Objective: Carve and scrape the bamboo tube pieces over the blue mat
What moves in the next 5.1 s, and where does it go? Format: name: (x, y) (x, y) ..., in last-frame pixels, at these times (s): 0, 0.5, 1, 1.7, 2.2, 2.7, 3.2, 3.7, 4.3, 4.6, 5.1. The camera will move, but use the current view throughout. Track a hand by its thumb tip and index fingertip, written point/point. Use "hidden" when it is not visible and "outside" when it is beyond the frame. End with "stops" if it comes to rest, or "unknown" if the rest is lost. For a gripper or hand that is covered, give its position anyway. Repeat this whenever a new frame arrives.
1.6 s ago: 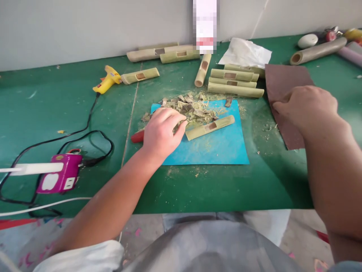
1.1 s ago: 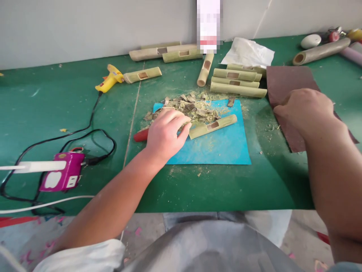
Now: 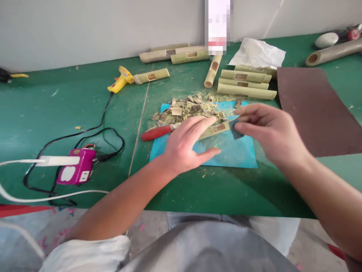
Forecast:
small piece of sandpaper: (237, 128) (216, 140) (214, 139) (207, 139) (213, 139) (216, 140) stops
left hand: (219, 148)/(217, 121) (221, 149)/(219, 132) (222, 150)/(219, 131) (214, 142)/(216, 138) (216, 142)/(217, 137) (214, 141)/(217, 139) (214, 140)/(217, 139) (214, 141)/(215, 141) (216, 143)/(215, 146) (216, 143)/(215, 145) (213, 141)/(214, 143)
right hand: (236, 125)/(235, 115) (224, 139)/(220, 130) (227, 144)/(220, 141) (221, 149)/(220, 140) (216, 147)/(218, 147) (216, 145)/(218, 148) (217, 145)/(219, 148) (217, 145)/(219, 149) (216, 147)/(218, 150) (214, 150)/(216, 148) (218, 148)/(218, 141)

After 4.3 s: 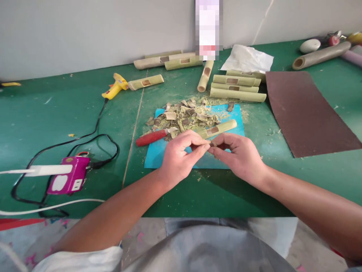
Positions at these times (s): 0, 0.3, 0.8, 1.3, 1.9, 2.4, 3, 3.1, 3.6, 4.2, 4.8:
green bamboo tube with a rectangular slot: (213, 131) (213, 131) (213, 131) (213, 131) (213, 139) (212, 146) stops
small piece of sandpaper: (209, 144) (209, 145) (208, 144) (193, 134) (187, 128) (187, 130) (188, 130) (190, 131) (193, 131) stops
left hand: (208, 146)/(208, 149) (208, 146)/(208, 148) (206, 144)/(207, 146) (198, 138)/(195, 133) (189, 132)/(185, 127) (190, 131)/(188, 132) (190, 132)/(189, 130) (193, 133)/(191, 131) (196, 134)/(196, 130) (195, 131)/(195, 130) (197, 133)/(200, 128)
right hand: (209, 150)/(212, 153) (207, 152)/(209, 151) (211, 151)/(211, 144) (226, 135)/(222, 122) (224, 141)/(225, 137) (217, 156)/(224, 149) (219, 152)/(221, 144) (219, 152)/(218, 141) (218, 152)/(216, 140) stops

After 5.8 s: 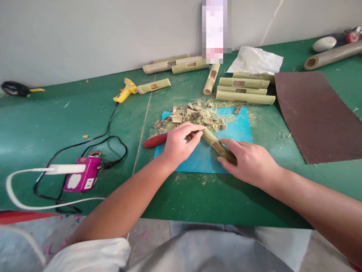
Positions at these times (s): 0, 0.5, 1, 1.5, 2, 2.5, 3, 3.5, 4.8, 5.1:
left hand: (201, 132)/(205, 130) (205, 135)/(207, 135) (208, 136)/(209, 137) (208, 137)/(209, 137) (207, 139)/(210, 138) (209, 140)/(212, 138) (207, 135)/(209, 135) (208, 138)/(210, 137) stops

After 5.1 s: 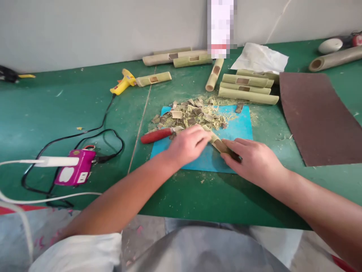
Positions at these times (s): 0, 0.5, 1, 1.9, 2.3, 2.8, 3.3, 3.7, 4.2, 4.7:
left hand: (211, 136)/(213, 136) (208, 135)/(210, 135) (208, 136)/(211, 134) (208, 135)/(210, 135) (208, 137)/(211, 137) (209, 137)/(211, 136) (207, 137)/(210, 136) (209, 138)/(212, 137) (209, 137)/(211, 137) (204, 133)/(207, 130)

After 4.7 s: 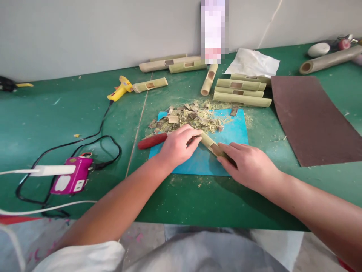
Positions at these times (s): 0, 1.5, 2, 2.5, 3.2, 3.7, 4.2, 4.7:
green bamboo tube with a rectangular slot: (216, 149) (215, 149) (216, 149) (222, 151) (225, 151) stops
small piece of sandpaper: (198, 135) (194, 132) (197, 135) (195, 135) (197, 146) (197, 148) (201, 148) (197, 151)
left hand: (199, 136)/(202, 134) (192, 127)/(187, 137) (200, 137)/(201, 135) (197, 137)/(197, 134) (200, 149)/(204, 144) (200, 150)/(203, 149) (204, 149)/(203, 153) (203, 151)/(201, 156)
right hand: (221, 157)/(219, 153) (221, 158)/(219, 152) (221, 158)/(220, 152) (231, 154)/(227, 151) (221, 154)/(219, 146) (222, 154)/(219, 148) (222, 156)/(219, 150) (221, 157)/(220, 151)

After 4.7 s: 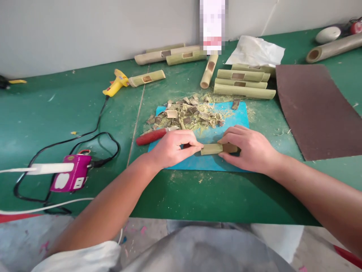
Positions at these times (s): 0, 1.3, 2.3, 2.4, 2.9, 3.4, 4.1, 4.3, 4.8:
green bamboo tube with a rectangular slot: (227, 148) (226, 148) (225, 142) stops
small piece of sandpaper: (198, 146) (197, 149) (200, 142) (197, 145) (202, 142) (196, 143) (195, 137) (196, 139) (192, 129)
left hand: (204, 146)/(202, 151) (200, 150)/(203, 152) (201, 144)/(203, 145) (200, 145)/(204, 146) (201, 144)/(204, 145) (201, 143)/(204, 144) (199, 140)/(203, 138) (200, 140)/(202, 139) (193, 131)/(192, 130)
right hand: (223, 152)/(222, 146) (223, 153)/(219, 144) (219, 145)/(219, 141) (218, 146)/(219, 142) (219, 145)/(220, 141) (218, 146)/(219, 141) (219, 145)/(219, 141) (223, 150)/(221, 136) (232, 147)/(235, 142)

